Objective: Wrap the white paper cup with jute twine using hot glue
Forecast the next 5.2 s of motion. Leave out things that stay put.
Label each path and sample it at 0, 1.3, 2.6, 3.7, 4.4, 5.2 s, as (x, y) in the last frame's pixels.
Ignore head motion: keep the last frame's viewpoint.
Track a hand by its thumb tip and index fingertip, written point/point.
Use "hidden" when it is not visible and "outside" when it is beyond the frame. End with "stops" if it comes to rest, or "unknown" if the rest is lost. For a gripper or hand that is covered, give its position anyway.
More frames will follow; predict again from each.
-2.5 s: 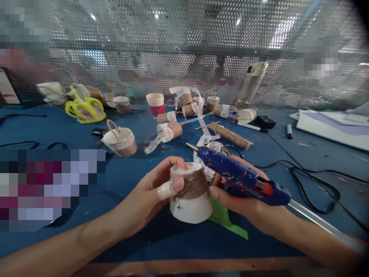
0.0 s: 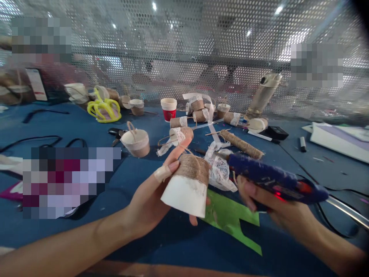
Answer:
blue hot glue gun: (272, 181) (272, 210) (266, 214) (269, 214) (269, 217) (270, 221)
left hand: (178, 160)/(186, 139) (182, 162)/(190, 153) (184, 169)/(189, 153) (174, 162)/(185, 147) (177, 159)/(187, 147) (183, 161)/(192, 154)
right hand: (241, 182)/(242, 187) (243, 208)/(263, 209) (244, 208)/(262, 211) (246, 199)/(261, 211) (245, 203)/(261, 212) (247, 206)/(262, 217)

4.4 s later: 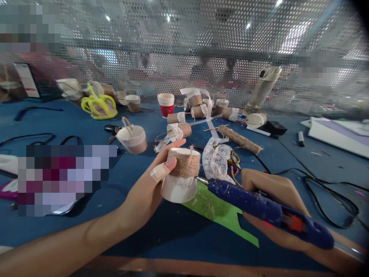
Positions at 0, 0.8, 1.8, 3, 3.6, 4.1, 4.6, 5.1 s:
white paper cup partly wrapped in jute twine: (181, 175) (182, 177) (180, 176) (177, 175) (179, 177) (182, 179) (178, 177) (191, 197)
blue hot glue gun: (265, 210) (266, 214) (267, 214) (265, 210) (267, 214) (270, 219) (266, 211) (274, 176)
left hand: (173, 154)/(184, 142) (178, 156)/(189, 150) (175, 154)/(187, 148) (168, 151)/(184, 144) (170, 151)/(188, 149) (175, 152)/(188, 150) (166, 152)/(186, 148) (194, 173)/(201, 166)
right hand: (242, 197)/(258, 206) (244, 200)/(259, 210) (245, 202)/(260, 208) (243, 199)/(259, 207) (244, 201)/(260, 209) (245, 201)/(263, 211) (244, 198)/(260, 209) (235, 179)/(244, 180)

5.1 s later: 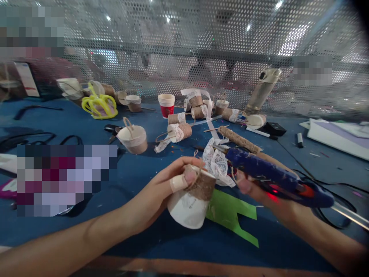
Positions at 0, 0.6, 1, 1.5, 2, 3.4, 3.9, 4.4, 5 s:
white paper cup partly wrapped in jute twine: (192, 197) (199, 201) (195, 190) (197, 189) (200, 191) (204, 192) stops
blue hot glue gun: (274, 177) (266, 189) (262, 187) (257, 176) (256, 174) stops
left hand: (195, 173)/(202, 166) (208, 184)/(207, 176) (201, 171)/(198, 168) (200, 171)/(197, 166) (199, 174)/(200, 167) (201, 184)/(201, 171) (199, 180)/(201, 167) (200, 184)/(201, 169) (199, 183)/(206, 162)
right hand: (236, 179)/(245, 180) (226, 195)/(236, 188) (224, 197)/(233, 192) (223, 191)/(231, 186) (221, 188)/(229, 187) (222, 190)/(229, 186) (223, 187)/(230, 184) stops

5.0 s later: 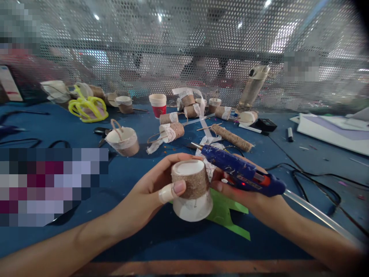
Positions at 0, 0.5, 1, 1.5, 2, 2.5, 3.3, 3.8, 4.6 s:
white paper cup partly wrapped in jute twine: (191, 191) (192, 191) (192, 193) (188, 190) (190, 190) (189, 189) (190, 212) (182, 243) (181, 190)
blue hot glue gun: (242, 171) (242, 170) (243, 172) (238, 175) (238, 177) (236, 177) (256, 163) (234, 167) (247, 163)
left hand: (186, 183)/(193, 162) (185, 184)/(190, 160) (187, 184)/(194, 162) (184, 174)/(193, 161) (181, 174)/(194, 161) (186, 175)/(196, 160) (195, 185)/(207, 185) (181, 216)/(219, 196) (180, 167)/(197, 171)
right hand: (212, 185)/(219, 180) (211, 185)/(218, 180) (213, 189)/(219, 179) (210, 188)/(215, 182) (209, 191)/(216, 182) (208, 191)/(216, 184) (219, 175)/(226, 170) (210, 179)/(213, 174) (225, 169)/(216, 165)

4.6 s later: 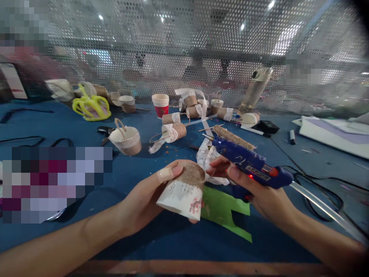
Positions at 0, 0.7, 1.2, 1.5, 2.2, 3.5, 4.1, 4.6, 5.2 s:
white paper cup partly wrapped in jute twine: (183, 190) (191, 224) (182, 192) (177, 187) (174, 184) (170, 183) (171, 182) (171, 181) (168, 182)
blue hot glue gun: (250, 164) (240, 166) (267, 179) (267, 202) (260, 205) (251, 206) stops
left hand: (183, 167)/(200, 171) (191, 197)/(212, 182) (178, 175)/(197, 163) (172, 169)/(190, 158) (176, 167)/(186, 160) (178, 167)/(181, 159) (175, 164)/(180, 153) (176, 162)/(181, 155) (169, 161)/(181, 157)
right hand: (228, 169)/(218, 165) (224, 175)/(209, 169) (232, 186)/(234, 186) (238, 211)/(255, 209) (234, 209)/(253, 206) (231, 214)/(250, 209) (231, 210)/(251, 209) (232, 218)/(250, 211) (231, 214)/(249, 208)

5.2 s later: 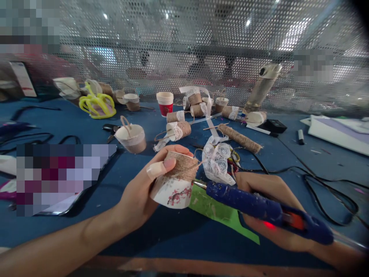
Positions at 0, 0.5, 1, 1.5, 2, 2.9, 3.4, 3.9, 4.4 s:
white paper cup partly wrapped in jute twine: (175, 180) (176, 182) (175, 180) (179, 184) (173, 179) (173, 178) (176, 180) (184, 183) (192, 197)
blue hot glue gun: (264, 209) (264, 212) (264, 210) (267, 216) (264, 212) (265, 212) (265, 215) (287, 203) (249, 187)
left hand: (176, 159)/(188, 155) (176, 161)/(189, 158) (176, 158)/(190, 156) (179, 161)/(191, 157) (168, 154)/(185, 148) (168, 151)/(188, 145) (173, 153)/(188, 144) (184, 162)/(192, 154) (199, 176)/(200, 171)
right hand: (239, 215)/(258, 209) (237, 213)/(258, 210) (239, 216)/(258, 212) (241, 208)/(257, 214) (240, 213)/(259, 213) (239, 216)/(259, 212) (241, 209)/(259, 214) (243, 197)/(263, 205) (222, 191)/(231, 185)

